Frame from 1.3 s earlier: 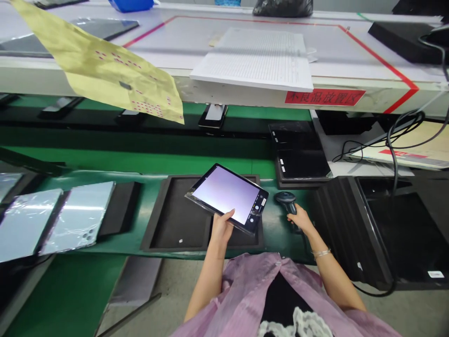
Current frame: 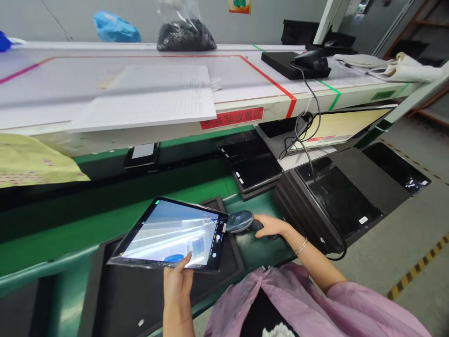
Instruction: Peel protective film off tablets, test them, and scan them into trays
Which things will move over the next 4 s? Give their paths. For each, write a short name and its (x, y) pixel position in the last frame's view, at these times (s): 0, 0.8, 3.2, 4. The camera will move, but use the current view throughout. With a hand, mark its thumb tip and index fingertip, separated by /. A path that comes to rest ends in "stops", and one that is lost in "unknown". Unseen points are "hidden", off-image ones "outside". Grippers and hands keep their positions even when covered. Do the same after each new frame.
dark gray tablet: (174, 236) (261, 244) hidden hidden
handheld barcode scanner: (246, 223) hidden (262, 214) (262, 214)
black two-slot foam tray: (158, 281) (158, 281) (2, 317) outside
left hand: (192, 251)/(183, 247) (235, 268)/(236, 248) (140, 273)/(119, 281) (179, 261)/(175, 255)
right hand: (253, 233)/(245, 221) (307, 241)/(306, 222) (310, 237)/(307, 233) (217, 267)/(203, 262)

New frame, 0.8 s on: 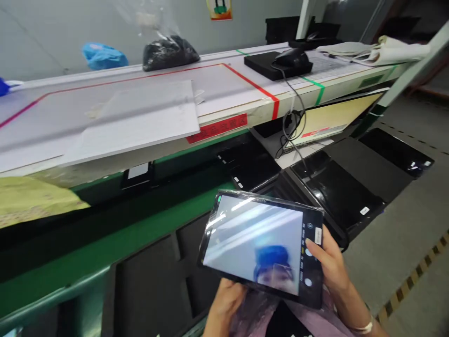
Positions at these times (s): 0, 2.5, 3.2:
black two-slot foam tray: (172, 281) outside outside
left hand: (238, 274)/(239, 254) (152, 287)/(133, 297) (188, 270)/(184, 265)
right hand: (306, 240)/(305, 220) (311, 234)/(308, 230) (221, 274)/(207, 271)

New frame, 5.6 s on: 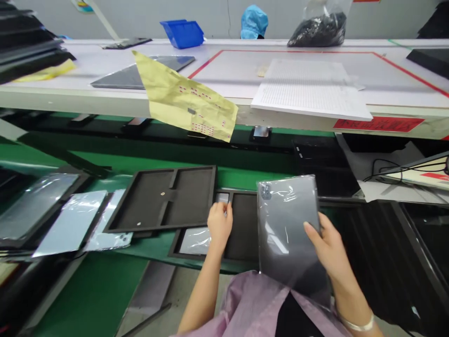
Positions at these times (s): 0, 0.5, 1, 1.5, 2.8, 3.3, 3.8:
dark gray tablet with protective film: (291, 239) (270, 233) (278, 225) (286, 216) hidden hidden hidden
dark gray tablet with protective film: (200, 234) (203, 230) (194, 216) (265, 241) hidden hidden (315, 242)
left hand: (228, 203)/(228, 208) (226, 224)/(220, 212) (201, 217)/(199, 216) (255, 243)/(261, 242) unknown
right hand: (306, 222)/(305, 210) (277, 219)/(278, 210) unknown

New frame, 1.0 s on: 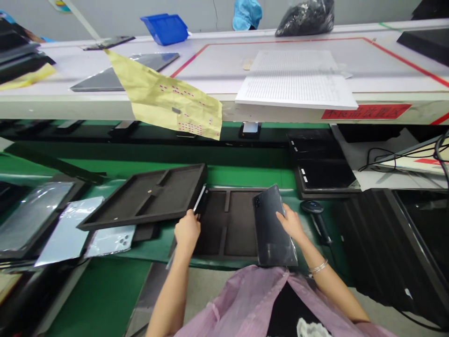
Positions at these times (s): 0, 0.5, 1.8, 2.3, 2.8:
dark gray tablet with protective film: (275, 220) (282, 211) hidden hidden hidden
dark gray tablet with protective film: (191, 217) (260, 237) hidden hidden (299, 237)
left hand: (198, 218)/(196, 217) (250, 240)/(257, 239) unknown

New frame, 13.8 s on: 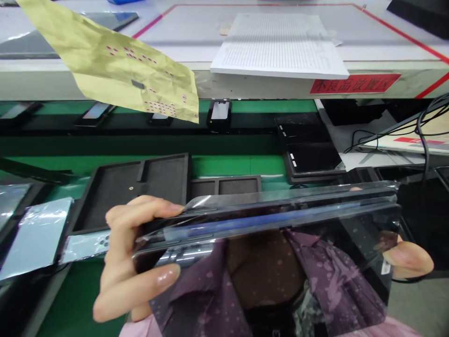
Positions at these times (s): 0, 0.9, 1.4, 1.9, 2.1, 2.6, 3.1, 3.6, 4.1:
handheld barcode scanner: hidden (307, 199) (307, 199) (307, 199) (307, 199) (307, 199) (324, 219) (315, 230) (311, 228)
dark gray tablet with protective film: hidden (250, 195) (255, 212) (244, 217) (255, 215) (280, 209) (278, 206) stops
dark gray tablet with protective film: hidden (240, 230) (228, 217) (211, 228) (224, 225) (229, 217) stops

